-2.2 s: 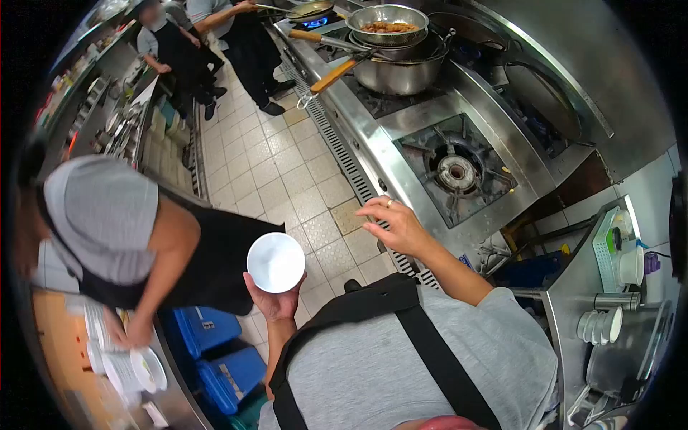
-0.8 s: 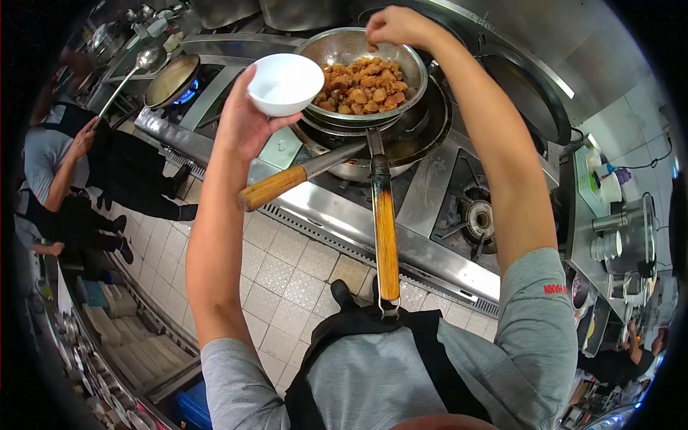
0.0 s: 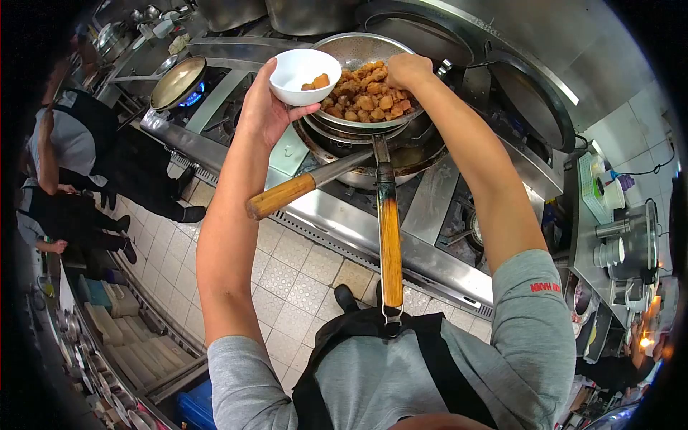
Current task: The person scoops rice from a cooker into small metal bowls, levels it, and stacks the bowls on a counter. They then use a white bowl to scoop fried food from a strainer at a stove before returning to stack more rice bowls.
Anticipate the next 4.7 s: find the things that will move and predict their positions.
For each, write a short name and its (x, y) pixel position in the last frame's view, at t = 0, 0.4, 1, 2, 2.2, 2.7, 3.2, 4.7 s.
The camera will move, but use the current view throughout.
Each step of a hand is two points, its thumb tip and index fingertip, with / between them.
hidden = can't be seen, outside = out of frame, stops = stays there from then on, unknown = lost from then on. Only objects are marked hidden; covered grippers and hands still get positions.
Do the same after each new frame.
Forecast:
white bowl: (305, 77) (304, 77) (287, 78) (274, 88) (274, 92) (279, 91) (295, 92) (292, 95)
portion of fried food pieces: (316, 83) (315, 83) (287, 80) (277, 88) (277, 92) (284, 92) (297, 94) (294, 98)
left hand: (275, 61)/(293, 65) (275, 60)/(294, 65) (257, 65)/(276, 67) (243, 78)/(262, 80) (241, 82)/(261, 83) (248, 80)/(268, 81) (264, 77)/(285, 80) (260, 83)/(289, 84)
right hand: (393, 83)/(396, 70) (394, 62)/(397, 58) (376, 64)/(364, 61) (366, 71)/(363, 61) (378, 75)/(376, 65) (372, 87)/(370, 75) (342, 78)/(339, 76) (400, 82)/(400, 72)

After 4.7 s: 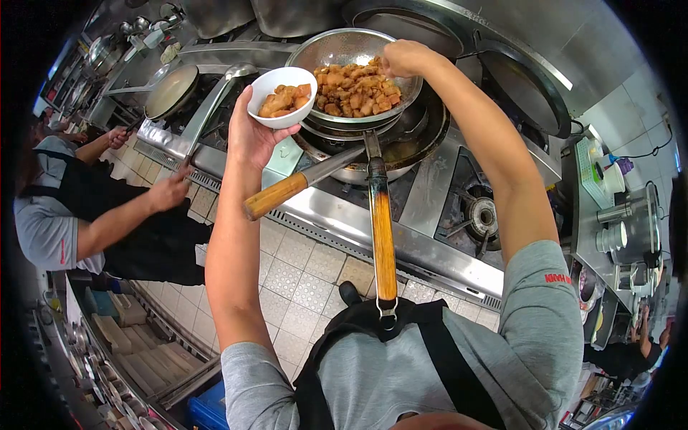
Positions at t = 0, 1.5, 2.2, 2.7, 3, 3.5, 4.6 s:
white bowl: (282, 98) (300, 94) (282, 95) (294, 97) (303, 95) (275, 174) (490, 272)
portion of fried food pieces: (285, 100) (301, 99) (284, 100) (295, 100) (304, 96) (283, 178) (492, 276)
left hand: (250, 88)/(278, 87) (269, 80)/(292, 83) (249, 86)/(279, 84) (263, 81)/(287, 84) (270, 75)/(297, 81) (209, 168)/(261, 140) (476, 235)/(478, 225)
right hand: (388, 78)/(389, 67) (345, 51)/(349, 54) (398, 79)/(390, 68) (358, 51)/(366, 42) (343, 62)/(348, 48) (419, 87)/(416, 83) (592, 296)/(591, 277)

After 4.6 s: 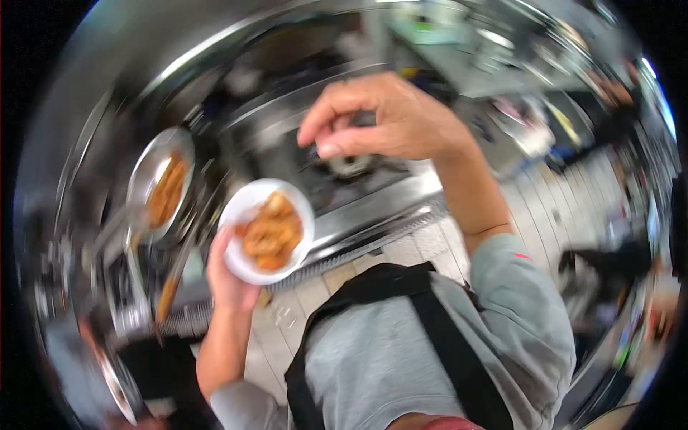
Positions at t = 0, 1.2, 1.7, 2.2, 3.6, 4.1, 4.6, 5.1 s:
white bowl: (267, 231) (466, 75) (458, 47) (467, 34) hidden hidden hidden hidden
stack of metal rice bowls: (493, 49) (493, 49) (493, 49) (490, 48) (560, 102) (608, 159) (634, 178) (645, 179)
portion of fried food pieces: (271, 232) (468, 75) (459, 47) (467, 33) hidden hidden hidden hidden
left hand: (217, 228)/(241, 208) (453, 66)/(452, 73) (451, 42)/(436, 42) (485, 35)/(480, 32) (563, 88)/(557, 95) (611, 146)/(606, 152) (638, 166)/(634, 169) (647, 171)/(644, 174)
right hand: (328, 151)/(313, 138) (514, 235)/(516, 233) (556, 171)/(553, 168) (505, 40)/(499, 38) (576, 109)/(566, 108) (620, 171)/(613, 168) (639, 187)/(635, 185) (649, 187)/(645, 186)

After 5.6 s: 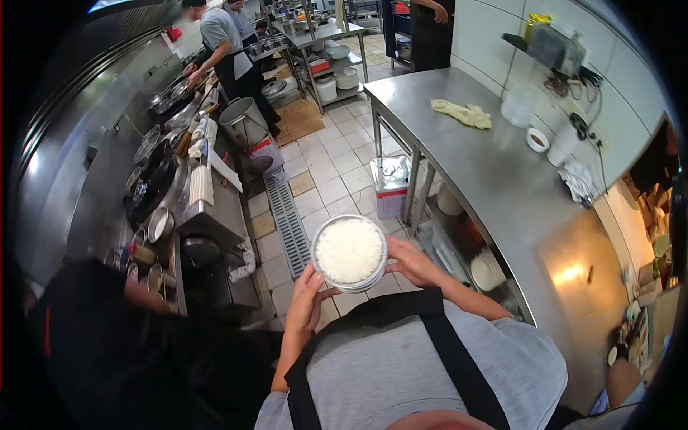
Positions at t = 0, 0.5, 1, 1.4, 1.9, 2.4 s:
stack of metal rice bowls: (349, 255) (323, 106) (312, 58) (326, 40) (325, 24) (328, 21)
left hand: (319, 274)/(325, 254) (303, 99)/(308, 105) (297, 52)/(301, 58) (314, 35)/(318, 40) (316, 21)/(322, 25) (320, 19)/(323, 23)
right hand: (384, 243)/(370, 235) (341, 93)/(336, 102) (324, 53)/(321, 59) (336, 36)/(335, 42) (334, 22)/(332, 26) (336, 22)/(336, 25)

